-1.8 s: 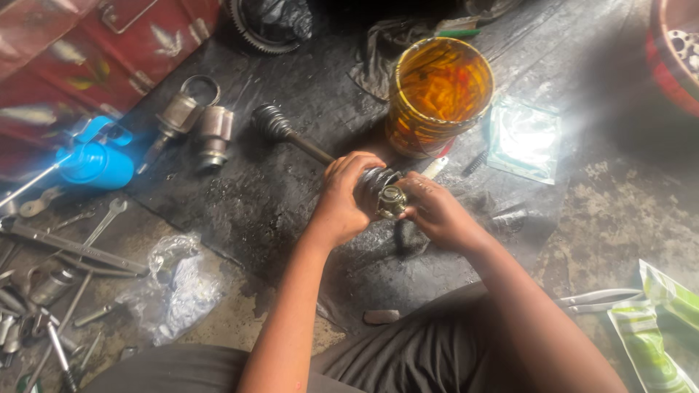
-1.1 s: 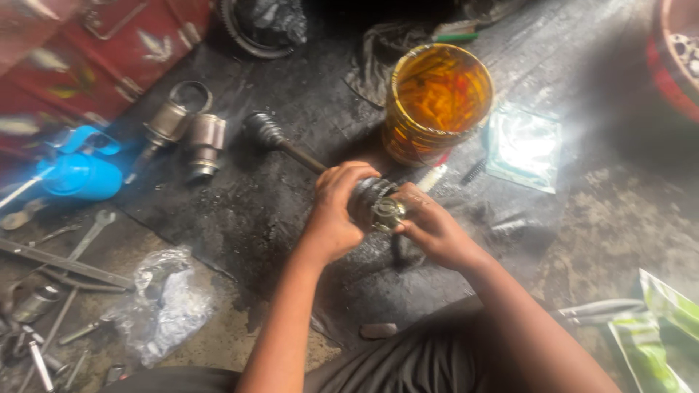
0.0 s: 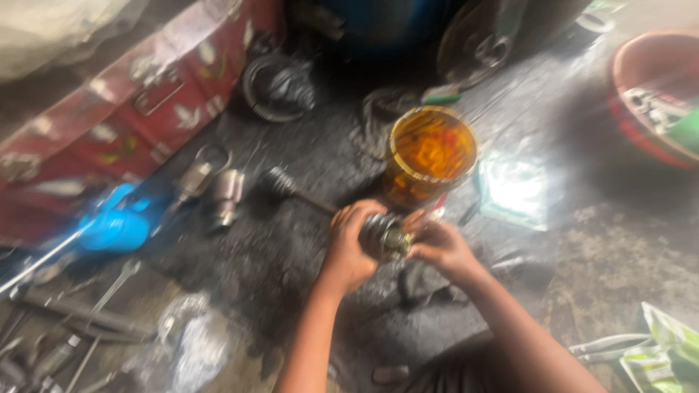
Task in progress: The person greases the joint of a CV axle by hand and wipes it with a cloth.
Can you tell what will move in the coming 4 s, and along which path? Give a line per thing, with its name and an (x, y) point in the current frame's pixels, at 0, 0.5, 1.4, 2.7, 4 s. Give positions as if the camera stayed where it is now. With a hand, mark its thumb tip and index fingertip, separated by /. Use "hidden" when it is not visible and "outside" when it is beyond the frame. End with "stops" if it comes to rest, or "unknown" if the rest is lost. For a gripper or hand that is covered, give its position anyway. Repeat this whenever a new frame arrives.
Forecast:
left hand: (398, 249)/(383, 211) (378, 251)/(382, 218) (382, 248)/(389, 218) (378, 248)/(387, 214) (365, 253)/(385, 217)
right hand: (410, 249)/(406, 231) (407, 255)/(397, 239) (410, 254)/(395, 241) (413, 251)/(399, 230) (445, 207)/(468, 165)

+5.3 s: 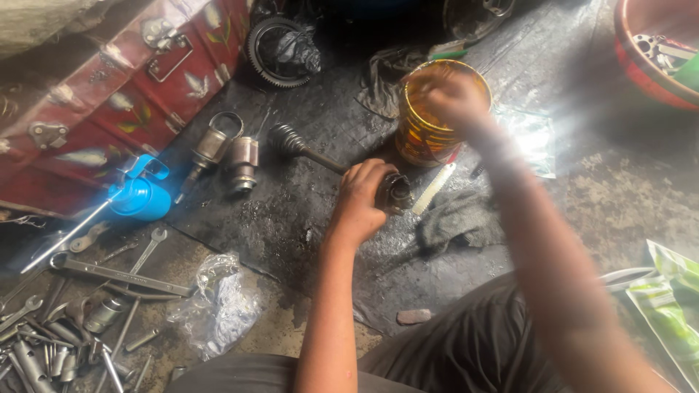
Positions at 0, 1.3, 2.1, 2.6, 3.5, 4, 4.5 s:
CV axle with black rubber boots: (340, 169) (351, 157) (346, 172) (349, 171) (345, 180) (347, 174) (341, 184)
yellow grease bucket: (439, 114) (441, 104) (457, 103) (458, 101) (460, 95) (463, 119) (463, 119)
left hand: (382, 205)/(393, 169) (380, 213)/(400, 181) (379, 214)/(396, 184) (377, 213)/(396, 185) (381, 212)/(398, 184) (379, 211)/(397, 181) (374, 210)/(390, 177)
right hand: (429, 96)/(412, 75) (445, 60)/(422, 65) (513, 109)/(483, 113) (541, 110)/(497, 86) (512, 94)/(518, 72) (480, 140)/(483, 72) (527, 140)/(519, 116)

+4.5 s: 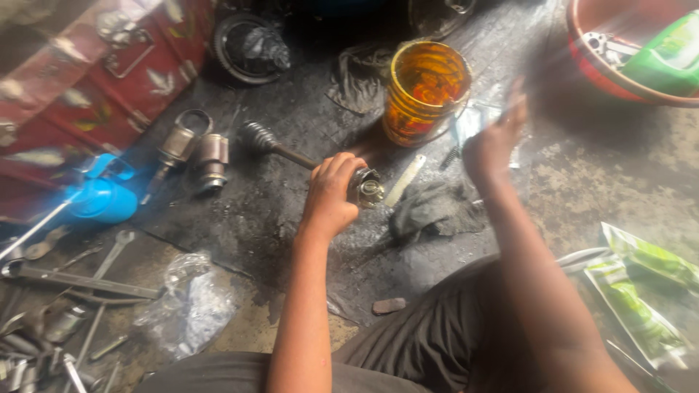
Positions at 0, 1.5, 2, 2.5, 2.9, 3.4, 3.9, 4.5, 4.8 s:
CV axle with black rubber boots: (311, 165) (292, 161) (272, 166) (255, 208) (321, 218) (316, 208) stops
grey wiping cloth: (435, 212) (435, 212) (435, 212) (435, 212) (435, 212) (435, 212) (379, 207) (387, 243) (369, 264)
left hand: (349, 200)/(363, 166) (350, 163)/(304, 126) (328, 179)/(287, 155) (301, 239)/(246, 221) (354, 264)/(371, 230) (425, 230)/(420, 216) (340, 175)/(370, 173) (379, 208)/(381, 193) (395, 246)/(357, 232)
right hand: (490, 128)/(481, 106) (441, 149)/(438, 113) (408, 198)/(401, 170) (416, 184)/(411, 169) (454, 169)/(424, 163) (530, 160)/(500, 140) (455, 180)/(428, 166) (492, 207)/(417, 172) (415, 247)/(358, 225)

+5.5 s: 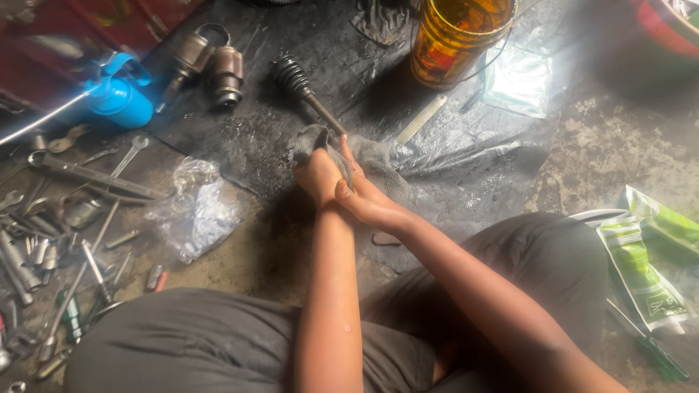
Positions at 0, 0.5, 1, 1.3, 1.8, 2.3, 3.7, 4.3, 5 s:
grey wiping cloth: (355, 162) (332, 138) (347, 111) (382, 120) (339, 117) (403, 107) (320, 114) (403, 113) (361, 154)
left hand: (323, 152)/(328, 147) (304, 127)/(305, 124) (346, 113)/(357, 98) (383, 125)/(380, 114) (323, 99)/(335, 92) (422, 112)/(412, 87) (345, 96)/(342, 90) (409, 117)/(373, 76) (296, 90)/(277, 112)
right hand: (338, 186)/(339, 142) (362, 171)/(336, 151) (455, 107)/(386, 93) (377, 150)/(372, 147) (349, 168)/(353, 119) (468, 91)/(404, 74) (483, 98)/(420, 70) (406, 120)/(393, 100) (402, 151)/(389, 160)

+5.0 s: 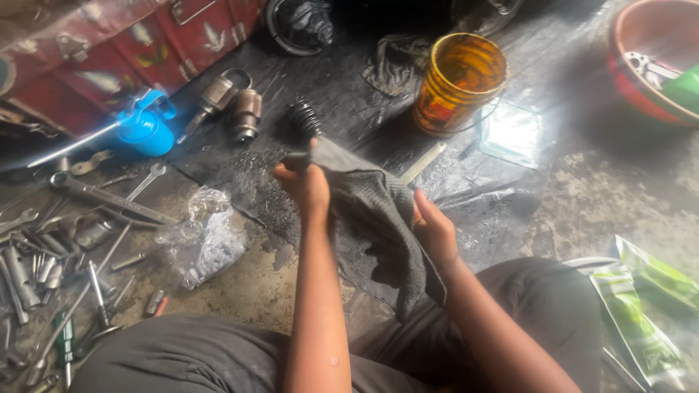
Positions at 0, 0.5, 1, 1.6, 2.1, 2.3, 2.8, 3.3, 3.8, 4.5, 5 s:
CV axle with black rubber boots: (339, 164) (339, 164) (385, 172) (441, 210) (428, 189) (420, 180) (401, 171) (438, 180) (460, 223) (358, 126) (363, 113)
grey wiping cloth: (377, 218) (501, 206) (524, 204) stops
left hand: (312, 141)/(290, 158) (355, 190)/(366, 166) (383, 224)/(391, 181) (411, 190)/(397, 143) (410, 188)/(396, 144) (391, 185)/(399, 144) (401, 197)/(412, 168) (403, 239)/(415, 217) (416, 267)/(464, 251) (379, 143)/(364, 105) (381, 144)/(372, 114)
right hand: (414, 208)/(400, 214) (513, 205)/(538, 212) (430, 211)/(418, 197) (453, 190)/(436, 153) (453, 196)/(431, 177) (447, 195)/(423, 175) (422, 213)/(417, 216) (455, 190)/(441, 187) (441, 158)/(413, 117) (437, 147)/(422, 128) (429, 151)/(444, 103)

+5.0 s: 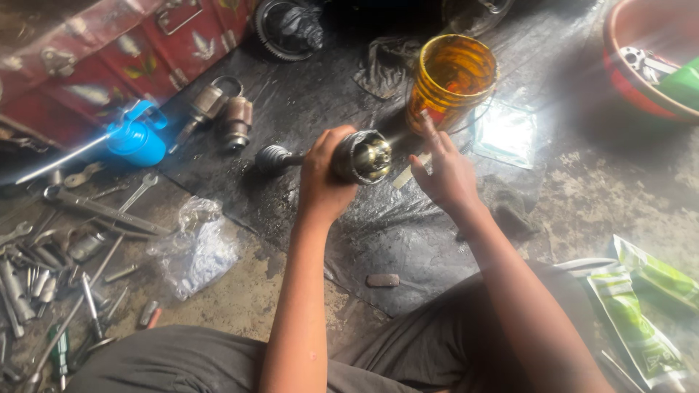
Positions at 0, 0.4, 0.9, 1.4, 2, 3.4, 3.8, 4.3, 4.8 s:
left hand: (365, 160)/(355, 130) (363, 163)/(355, 134) (363, 161)/(348, 134) (363, 176)/(361, 146) (366, 185)/(370, 148) (363, 186)/(370, 151) (363, 190)/(372, 152) (360, 186)/(367, 151) (364, 189)/(373, 152)
right hand: (416, 163)/(428, 116) (458, 93)/(455, 66) (455, 122)/(449, 108) (474, 86)/(486, 67) (474, 80)/(477, 71) (499, 94)/(479, 73) (497, 108)/(475, 93) (451, 98)/(443, 93) (459, 99)/(484, 75)

